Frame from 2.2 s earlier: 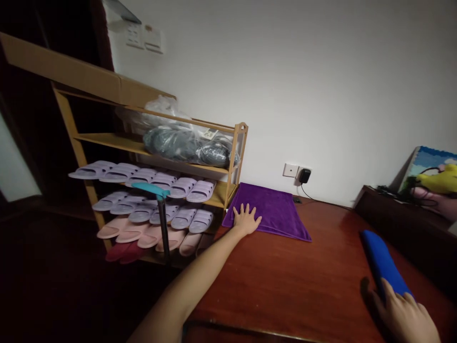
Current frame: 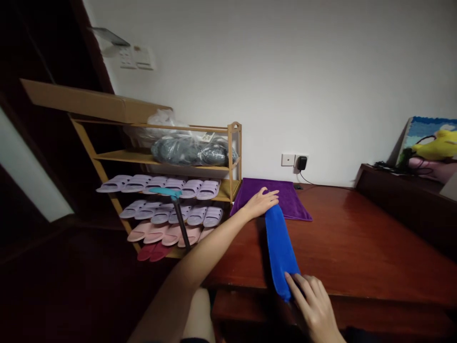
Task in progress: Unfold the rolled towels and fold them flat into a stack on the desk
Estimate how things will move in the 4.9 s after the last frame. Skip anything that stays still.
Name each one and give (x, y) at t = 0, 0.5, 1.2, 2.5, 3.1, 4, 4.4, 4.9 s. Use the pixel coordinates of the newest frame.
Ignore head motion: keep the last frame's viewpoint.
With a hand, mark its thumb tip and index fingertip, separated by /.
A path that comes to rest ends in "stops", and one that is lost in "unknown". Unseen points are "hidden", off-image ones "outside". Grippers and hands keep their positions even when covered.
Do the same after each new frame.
blue towel: (281, 250) (274, 240) (275, 242) (279, 246) (279, 249) (320, 256) (329, 256) (322, 255)
left hand: (271, 204)/(279, 207) (251, 210)/(260, 205) (267, 226)/(268, 221) (254, 243)/(267, 237) (270, 223)/(258, 212) (283, 226)/(282, 209) (294, 232)/(299, 229) (287, 242)/(291, 229)
right hand: (294, 298)/(287, 276) (272, 282)/(273, 257) (278, 259)/(273, 243) (297, 259)/(296, 242) (291, 216)/(301, 216) (345, 226)/(343, 223) (347, 221)/(354, 219) (330, 230)/(329, 220)

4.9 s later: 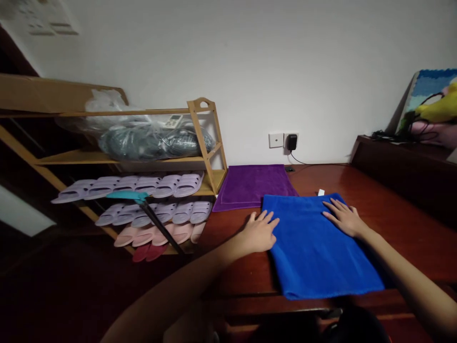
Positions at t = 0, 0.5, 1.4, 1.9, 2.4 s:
left hand: (275, 237)/(280, 220) (292, 301)/(298, 261) (279, 296)/(289, 258) (280, 217)/(275, 206) (287, 225)/(290, 215)
right hand: (324, 214)/(323, 203) (336, 200)/(336, 202) (318, 194)/(312, 191) (312, 237)/(305, 221) (332, 242)/(334, 241)

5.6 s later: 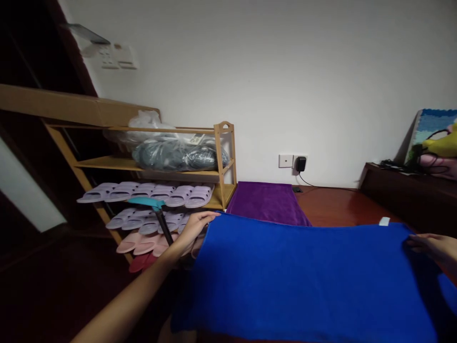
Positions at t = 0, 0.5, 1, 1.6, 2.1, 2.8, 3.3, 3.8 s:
blue towel: (307, 278) (297, 266) (295, 261) (293, 258) (295, 251) (305, 265) stops

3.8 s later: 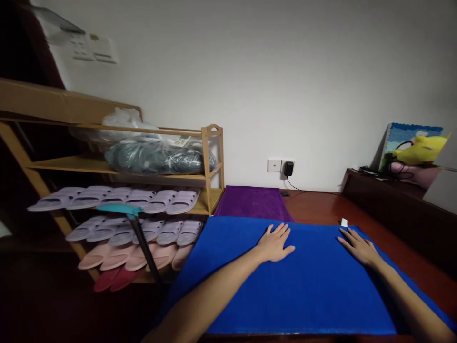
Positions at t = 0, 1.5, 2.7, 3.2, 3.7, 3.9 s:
blue towel: (296, 273) (296, 273) (294, 269) (295, 271) (302, 294) (309, 286)
left hand: (296, 247)/(292, 229) (213, 301)/(221, 268) (294, 227)/(289, 222) (294, 212)/(292, 211) (292, 198)/(292, 198) (285, 196)/(286, 194)

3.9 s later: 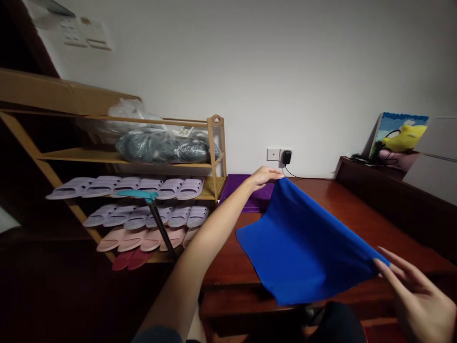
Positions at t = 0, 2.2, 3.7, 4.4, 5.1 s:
blue towel: (303, 244) (285, 184) (277, 211) (266, 252) (264, 247)
right hand: (378, 262)/(385, 252) (360, 149)/(365, 140) (376, 159)/(380, 150) (296, 196)/(299, 198) (285, 206)/(288, 206)

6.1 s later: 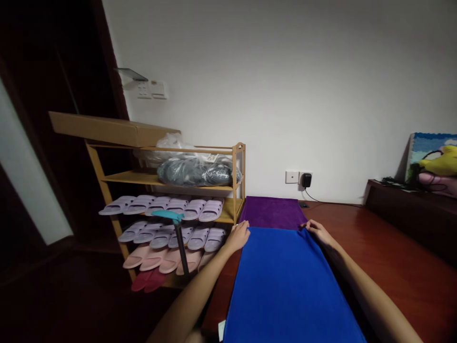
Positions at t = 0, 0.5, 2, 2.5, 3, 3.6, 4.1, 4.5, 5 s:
blue towel: (284, 284) (286, 285) (300, 341) (306, 301) (298, 253) (288, 255) (286, 269) (283, 271) (280, 274)
left hand: (247, 230)/(251, 227) (246, 229)/(249, 228) (235, 289)/(241, 289) (225, 243)/(223, 240) unknown
right hand: (305, 226)/(307, 229) (310, 235)/(313, 236) (390, 336)/(374, 309) (422, 278)/(420, 269) (400, 207)/(401, 202) (329, 197)/(334, 200) (310, 213)/(311, 216) (304, 220)/(307, 218) (289, 234)/(293, 225)

